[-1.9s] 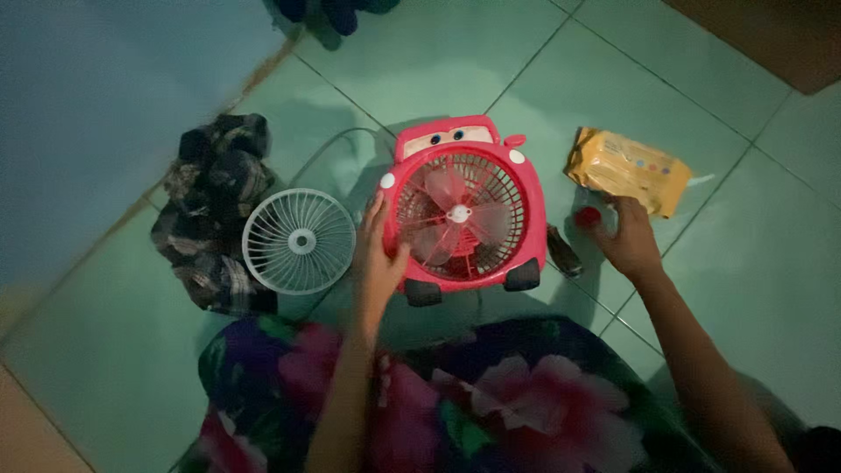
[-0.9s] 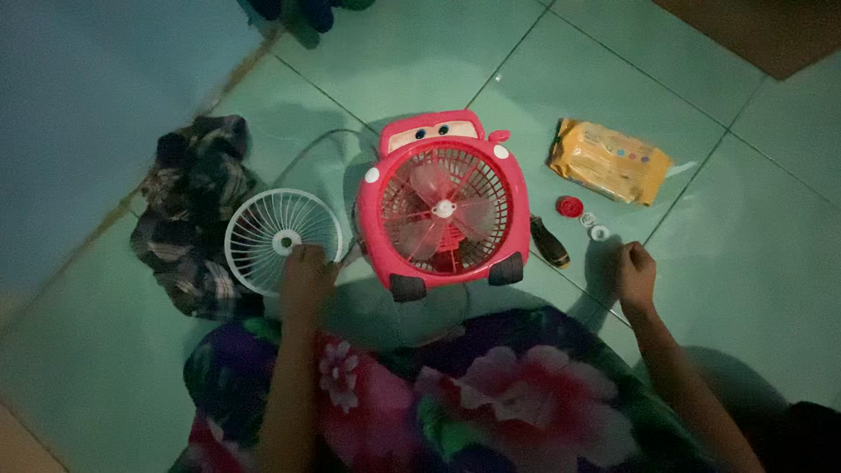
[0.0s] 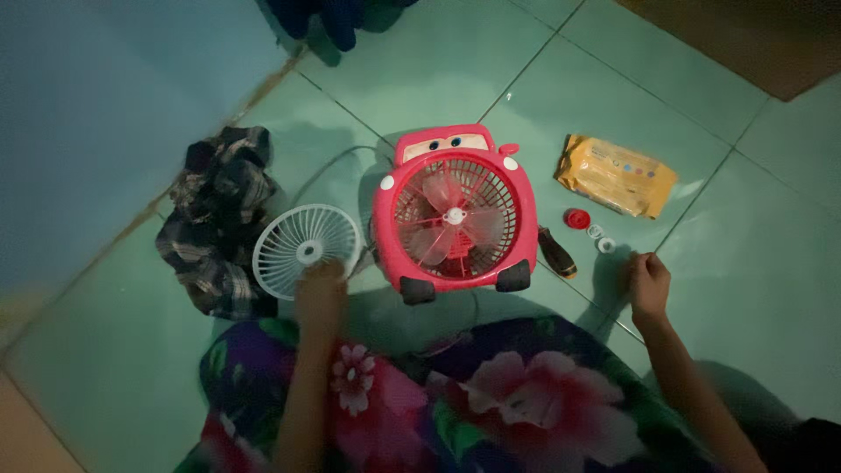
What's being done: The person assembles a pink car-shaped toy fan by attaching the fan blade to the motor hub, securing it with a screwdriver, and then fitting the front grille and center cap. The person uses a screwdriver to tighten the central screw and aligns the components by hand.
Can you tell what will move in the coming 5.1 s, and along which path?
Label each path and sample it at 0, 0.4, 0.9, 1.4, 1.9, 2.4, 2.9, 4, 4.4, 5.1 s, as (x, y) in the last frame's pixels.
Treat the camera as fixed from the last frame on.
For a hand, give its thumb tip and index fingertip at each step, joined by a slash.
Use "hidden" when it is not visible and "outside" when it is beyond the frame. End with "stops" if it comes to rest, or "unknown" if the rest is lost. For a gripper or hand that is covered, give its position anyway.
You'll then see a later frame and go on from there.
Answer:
white round fan grille: (309, 251) (325, 228) (435, 205) (455, 213) (456, 221) stops
white plastic washer ring: (606, 246) (606, 246) (606, 246) (606, 246) (606, 246) (606, 246) (609, 246) (501, 210) (454, 216) (456, 214)
left hand: (337, 281)/(336, 267) (288, 244)/(284, 236) (356, 221)/(370, 221) (391, 207)/(388, 201) (396, 214)/(391, 202) (404, 217)/(386, 197) (473, 248)/(436, 193) stops
right hand: (639, 250)/(630, 263) (637, 229)/(633, 246) (538, 228)/(528, 207) (518, 232)/(526, 224) (522, 231)/(532, 224) (516, 239)/(525, 223) (605, 239)/(619, 235) (505, 227)/(510, 195) (460, 233)/(458, 205) (462, 228)/(463, 201)

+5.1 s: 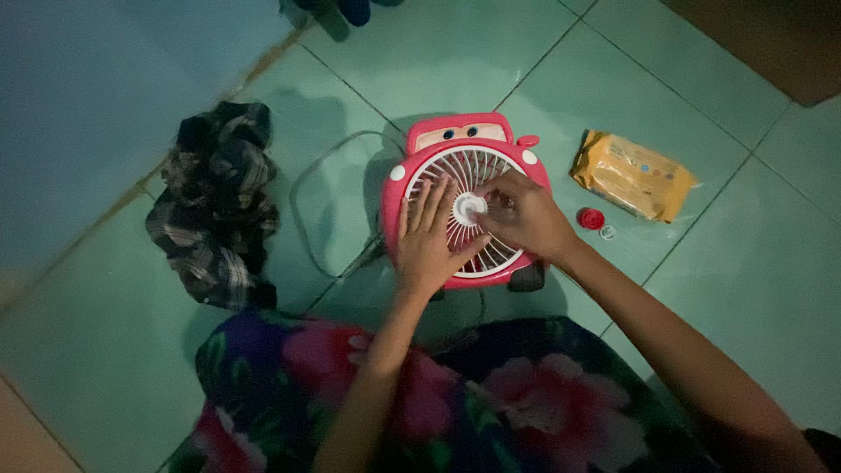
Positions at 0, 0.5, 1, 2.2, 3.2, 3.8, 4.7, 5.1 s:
small white plastic retainer cap: (607, 233) (607, 233) (607, 233) (609, 237) (584, 225) (511, 251) (559, 217) (651, 237)
left hand: (488, 240)/(450, 181) (460, 213)/(448, 182) (458, 214)/(449, 182) (465, 208)/(451, 192) (459, 239)/(435, 209) (457, 221)/(506, 199) (464, 227)/(492, 202) (436, 235)/(449, 262)
right hand: (478, 221)/(481, 193) (478, 222)/(477, 200) (477, 223)/(479, 203) (607, 252)/(622, 231) (579, 237)/(594, 217) (521, 265)/(521, 242) (569, 233)/(576, 219) (656, 240)/(650, 238)

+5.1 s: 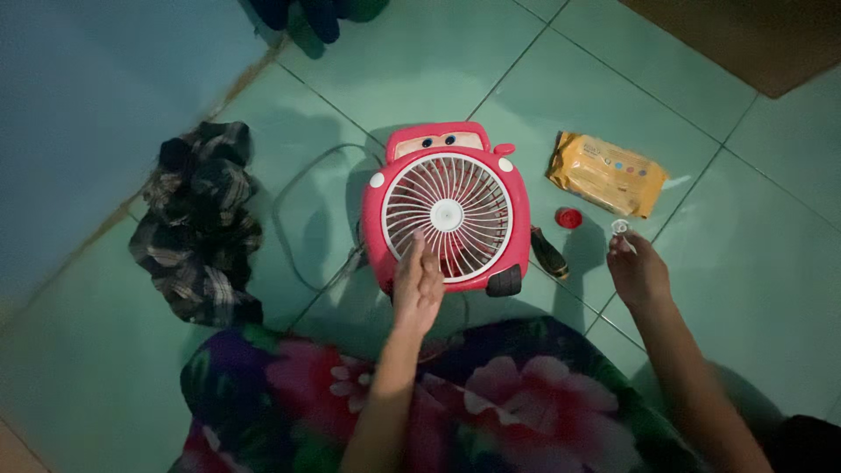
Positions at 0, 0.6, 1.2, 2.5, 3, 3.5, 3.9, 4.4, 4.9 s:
small white plastic retainer cap: (620, 229) (463, 218) (439, 212) stops
tiny metal screw: hidden hidden hidden hidden hidden (433, 271) (485, 218) (448, 212) (447, 211)
left hand: (412, 238)/(426, 264) (424, 216)/(425, 210) (450, 225)/(444, 202) (441, 230)/(438, 210) (398, 215)/(416, 204) (410, 220)/(446, 198) (376, 214)/(380, 200) (445, 235)/(437, 199) (451, 238)/(436, 199)
right hand: (626, 231)/(620, 230) (480, 215)/(478, 207) (458, 214)/(460, 196) (450, 224)/(451, 212) (458, 228)/(460, 196) (443, 284)/(447, 262) (492, 227)/(490, 214) (460, 225)/(458, 211) (459, 224)/(459, 209)

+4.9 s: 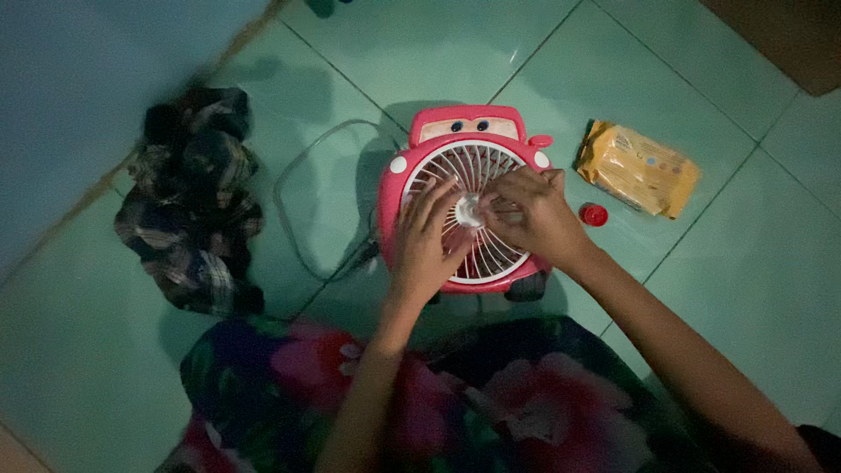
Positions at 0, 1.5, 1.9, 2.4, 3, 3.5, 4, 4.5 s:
black and orange screwdriver: (575, 252) (575, 252) (575, 252) (575, 252) (575, 252) (578, 251) (602, 246) (609, 175)
left hand: (475, 235)/(462, 191) (475, 230)/(466, 193) (470, 220)/(468, 206) (467, 216)/(470, 203) (471, 212)/(464, 205) (463, 218)/(461, 195) (471, 223)/(458, 200) (472, 223)/(462, 205)
right hand: (484, 220)/(487, 204) (519, 220)/(515, 186) (589, 252)/(598, 247) (580, 252)/(589, 247) (577, 258)/(587, 249) (579, 263)/(599, 245) (601, 263)/(608, 253) (602, 154)/(599, 163)

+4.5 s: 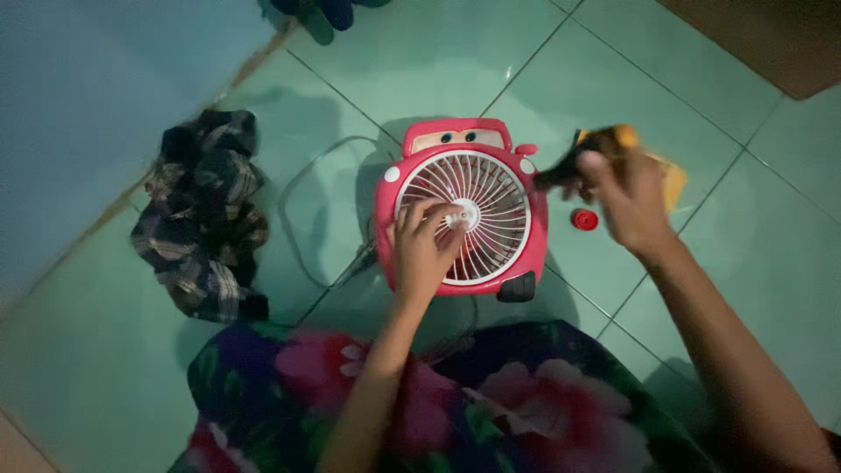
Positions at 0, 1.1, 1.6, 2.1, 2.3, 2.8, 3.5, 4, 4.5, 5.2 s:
black and orange screwdriver: (573, 163) (491, 163) (470, 163) (475, 168) (475, 170) (484, 167) (484, 168) (477, 159) (475, 161) (474, 172)
right hand: (584, 156)/(583, 166) (500, 165)/(518, 150) (462, 185)/(491, 156) (472, 191)/(492, 160) (476, 190)/(492, 158) (481, 184)/(499, 155) (481, 185)/(499, 155) (471, 172)/(493, 154) (469, 179)/(490, 156) (468, 199)/(484, 161)

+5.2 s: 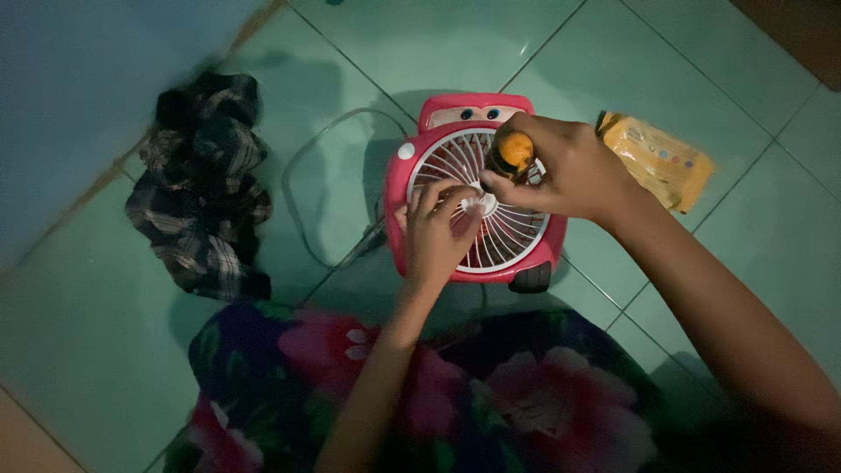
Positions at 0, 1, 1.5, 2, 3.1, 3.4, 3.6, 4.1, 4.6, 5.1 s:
black and orange screwdriver: (507, 156) (509, 158) (509, 154) (506, 160) (530, 160) (574, 168) (577, 175) (593, 163) (593, 158) (585, 155)
right hand: (485, 183)/(503, 143) (488, 181)/(507, 148) (489, 179)/(508, 143) (485, 182)/(505, 147) (513, 174)/(531, 140) (582, 164)/(590, 144) (595, 173)/(593, 154) (646, 142)/(595, 149) (643, 134)/(614, 132) (619, 143)/(604, 137)

